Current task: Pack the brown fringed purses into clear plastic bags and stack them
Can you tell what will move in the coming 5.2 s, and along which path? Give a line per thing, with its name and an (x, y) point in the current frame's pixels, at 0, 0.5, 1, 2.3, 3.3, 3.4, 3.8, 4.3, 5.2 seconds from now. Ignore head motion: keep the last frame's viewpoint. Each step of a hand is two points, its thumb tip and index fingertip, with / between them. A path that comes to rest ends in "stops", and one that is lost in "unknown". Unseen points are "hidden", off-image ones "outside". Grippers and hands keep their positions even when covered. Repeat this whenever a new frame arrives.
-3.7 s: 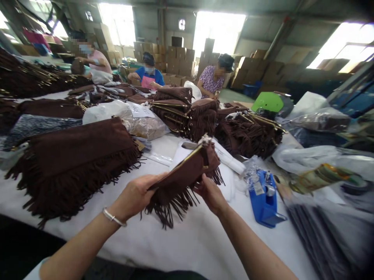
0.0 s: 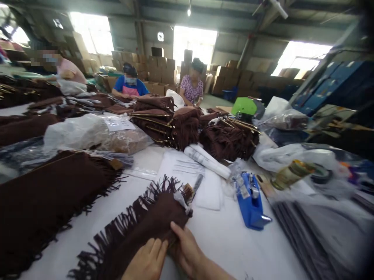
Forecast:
brown fringed purse: (143, 232) (154, 231) (210, 177) (187, 243) (191, 238) (192, 236) (194, 235) (193, 241) (195, 253)
right hand: (174, 222)/(166, 220) (177, 232)/(175, 220) (206, 165)/(201, 154) (183, 248)/(181, 226) (174, 253)/(160, 233) (172, 249)/(159, 229) (170, 249)/(158, 228) (169, 255)/(156, 234) (165, 275)/(150, 254)

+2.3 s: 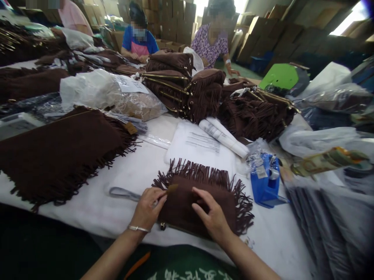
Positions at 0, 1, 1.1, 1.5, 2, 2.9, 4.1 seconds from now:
brown fringed purse: (199, 205) (203, 201) (204, 200) (205, 199) (205, 204) (205, 213) (200, 210)
left hand: (166, 197)/(168, 195) (152, 232)/(155, 222) (162, 226)/(160, 220) (168, 214)/(163, 209) (164, 219)/(165, 215) (166, 229)/(166, 233) (160, 184)/(165, 178)
right hand: (195, 207)/(194, 190) (186, 210)/(173, 193) (184, 207)/(172, 189) (183, 207)/(172, 189) (181, 210)/(169, 193) (177, 224)/(164, 207) (190, 234)/(175, 218)

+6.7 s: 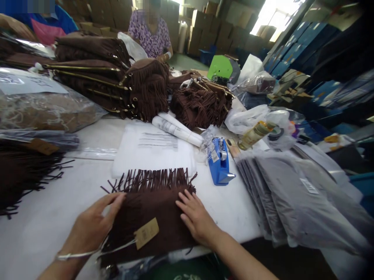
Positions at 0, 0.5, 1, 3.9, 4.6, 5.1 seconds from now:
brown fringed purse: (152, 220) (146, 215) (149, 200) (138, 206) stops
clear plastic bag: hidden hidden hidden (150, 153) (159, 154) (163, 167)
right hand: (184, 216)/(176, 204) (197, 175)/(191, 189) (171, 167)/(164, 182) (166, 153)/(166, 152) (199, 162)/(199, 152) (200, 187)/(196, 181)

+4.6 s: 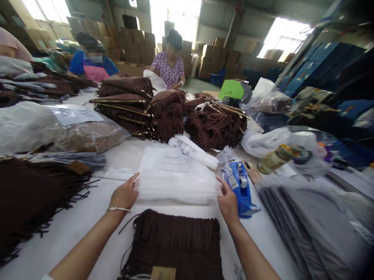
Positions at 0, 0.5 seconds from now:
clear plastic bag: (177, 177) (181, 191)
left hand: (137, 185)/(139, 174) (158, 202)/(159, 201)
right hand: (218, 189)/(218, 177) (221, 219)/(215, 210)

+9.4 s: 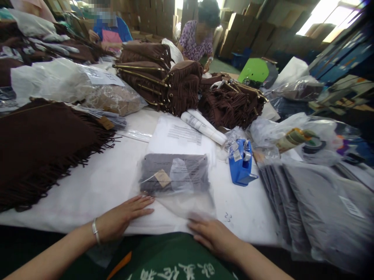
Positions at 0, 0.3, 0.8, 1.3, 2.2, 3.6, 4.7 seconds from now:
brown fringed purse: (174, 174) (174, 174) (174, 174) (172, 184) (169, 181) stops
clear plastic bag: (174, 187) (174, 185) (172, 179) (172, 186) (170, 182) (166, 185) (167, 185)
left hand: (134, 216)/(155, 210) (128, 214)/(145, 214) (127, 199)/(133, 194) (160, 190)/(162, 181) (175, 190)/(171, 187) (171, 189)/(171, 188) (171, 188)/(172, 188)
right hand: (195, 236)/(186, 229) (206, 218)/(197, 205) (209, 204)/(203, 199) (201, 194)/(201, 201) (258, 180)/(252, 179) (190, 188)/(186, 169) (191, 177)/(196, 177)

